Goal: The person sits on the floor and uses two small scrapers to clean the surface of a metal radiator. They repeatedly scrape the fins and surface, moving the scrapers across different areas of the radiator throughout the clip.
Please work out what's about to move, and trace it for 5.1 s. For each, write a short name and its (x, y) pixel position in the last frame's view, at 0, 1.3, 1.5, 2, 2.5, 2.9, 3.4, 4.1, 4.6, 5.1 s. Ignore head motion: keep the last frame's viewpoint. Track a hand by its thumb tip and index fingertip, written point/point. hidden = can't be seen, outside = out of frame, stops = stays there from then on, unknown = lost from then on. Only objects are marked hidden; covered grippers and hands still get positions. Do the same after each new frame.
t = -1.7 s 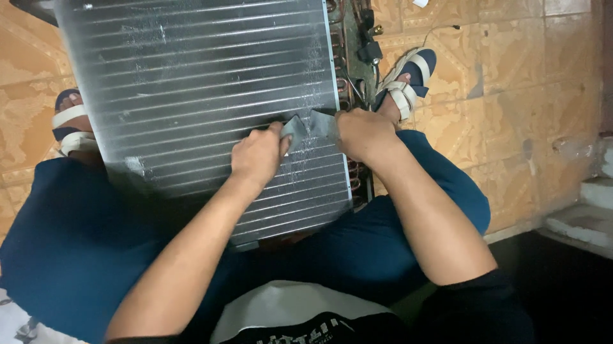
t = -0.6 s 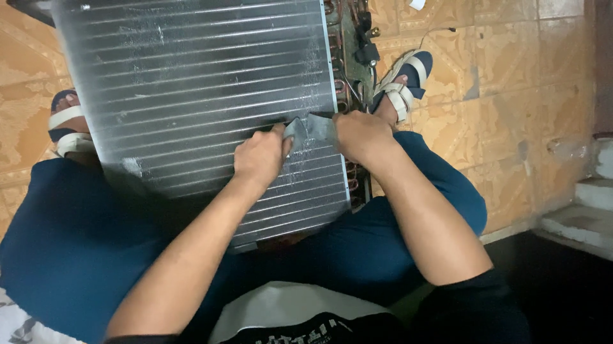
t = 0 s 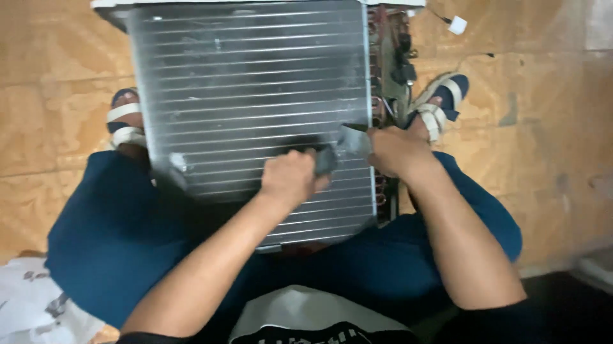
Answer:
gray metal scraper: (324, 161) (318, 173) (309, 147) (306, 181) (302, 163) (309, 169) (312, 168) (312, 157) (306, 166) (310, 200)
gray metal scraper: (357, 141) (345, 138) (348, 138) (341, 156) (342, 157) (341, 153) (344, 147) (352, 141) (350, 146) (340, 161)
left hand: (322, 180)/(308, 166) (306, 189)/(303, 152) (290, 159)/(287, 133) (286, 191)/(283, 175) (285, 176)/(279, 165) (286, 175)/(286, 166) (288, 172)/(292, 166) (284, 175)/(291, 153) (270, 188)/(287, 150) (293, 191)/(296, 192)
right hand: (374, 159)/(377, 149) (361, 157)/(358, 131) (368, 153)/(359, 129) (356, 170)/(355, 154) (360, 166)/(360, 145) (357, 165)/(360, 136) (361, 158)/(366, 137) (370, 156)/(374, 150) (376, 145)/(371, 131) (362, 163)/(351, 153)

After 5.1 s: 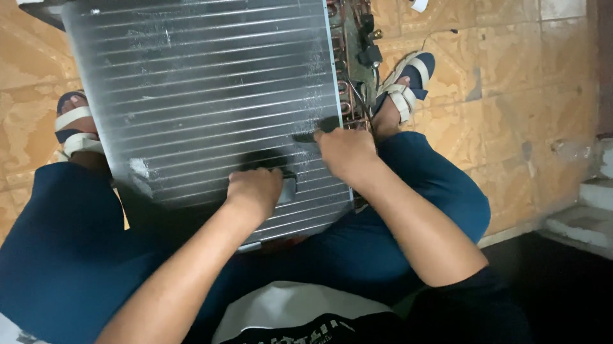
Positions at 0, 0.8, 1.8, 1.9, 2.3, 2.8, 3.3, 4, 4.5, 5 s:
gray metal scraper: (286, 190) (290, 154) (290, 149) (290, 148) (292, 145) (288, 139) stops
gray metal scraper: (312, 148) (310, 139) (310, 139) (311, 139) (312, 136) (311, 129) (311, 133) (314, 129) (315, 130) (318, 134)
left hand: (268, 183)/(272, 184) (273, 173)/(271, 150) (277, 170)/(272, 144) (277, 171)/(272, 142) (279, 169)/(274, 140) (283, 163)/(270, 134) (288, 161)/(273, 131) (286, 157)/(271, 130) (283, 160)/(267, 133) (283, 162)/(266, 138)
right hand: (335, 149)/(323, 139) (330, 135)/(328, 144) (332, 145)/(331, 151) (333, 143)/(331, 148) (331, 136)/(330, 144) (328, 128)/(328, 135) (330, 128)/(330, 139) (333, 128)/(333, 137) (334, 131)/(335, 138) (339, 136)/(337, 143)

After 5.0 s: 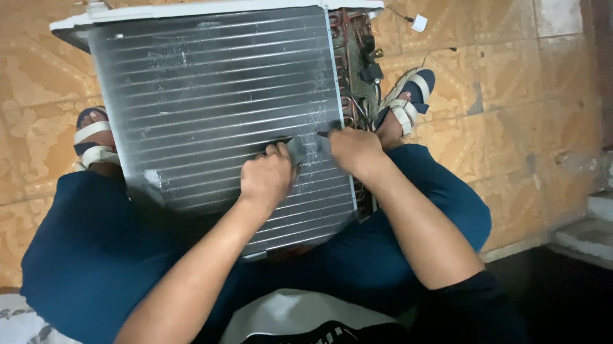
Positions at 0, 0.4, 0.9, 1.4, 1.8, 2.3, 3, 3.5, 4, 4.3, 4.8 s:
gray metal scraper: (295, 151) (300, 162) (300, 166) (304, 166) (303, 165) (307, 166) (296, 157) (300, 160) (300, 159) (303, 160) (297, 152)
gray metal scraper: (324, 144) (322, 150) (315, 159) (317, 155) (316, 155) (316, 157) (317, 150) (316, 150) (316, 150) (316, 152) (321, 139)
left hand: (290, 171)/(274, 148) (292, 179)/(285, 163) (297, 182)/(295, 171) (300, 181)/(297, 169) (301, 179)/(298, 172) (305, 181)/(304, 169) (296, 171)/(294, 162) (298, 171)/(299, 170) (300, 172)/(299, 166) (301, 172)/(303, 170) (296, 164)/(295, 162)
right hand: (344, 147)/(342, 153) (349, 153)/(338, 150) (330, 165)/(328, 159) (334, 163)/(334, 162) (337, 168)/(333, 162) (323, 166)/(324, 158) (330, 159)/(332, 155) (328, 159)/(331, 154) (329, 158)/(332, 156) (326, 159)/(328, 160) (341, 151)/(336, 145)

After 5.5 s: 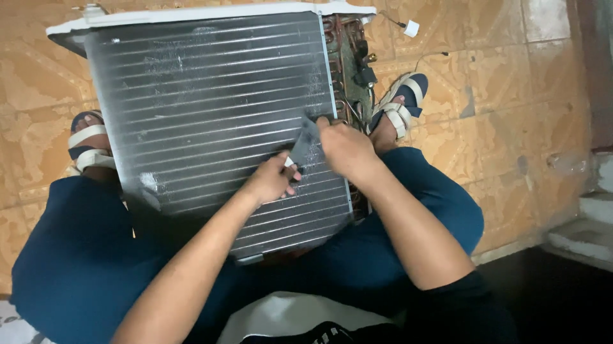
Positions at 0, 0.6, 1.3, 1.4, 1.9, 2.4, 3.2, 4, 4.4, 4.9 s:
gray metal scraper: (298, 155) (297, 167) (289, 188) (284, 199) (212, 125) (273, 184) (271, 179) (289, 149) stops
gray metal scraper: (312, 131) (316, 133) (317, 130) (319, 130) (319, 131) (307, 149) (317, 142) stops
left hand: (294, 166)/(288, 157) (295, 185)/(291, 172) (263, 206)/(266, 200) (260, 215)/(260, 208) (203, 166)/(201, 148) (240, 205)/(253, 199) (239, 202)/(249, 187) (283, 163)/(282, 156) (284, 162)/(283, 159) (283, 161)/(281, 154)
right hand: (335, 145)/(326, 130) (336, 142)/(329, 139) (342, 145)/(333, 139) (344, 144)/(338, 139) (338, 137)/(338, 143) (330, 156)/(319, 146) (342, 146)/(341, 146) (334, 154)/(341, 144) (329, 157)/(339, 145) (328, 156)/(338, 144)

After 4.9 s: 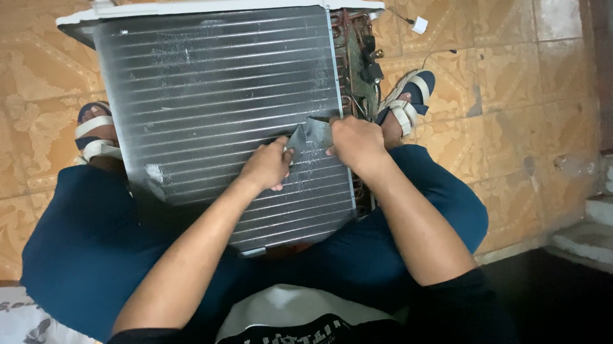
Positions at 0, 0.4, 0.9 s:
right hand: (333, 149)/(343, 138) (332, 148)/(341, 136) (316, 153)/(324, 135)

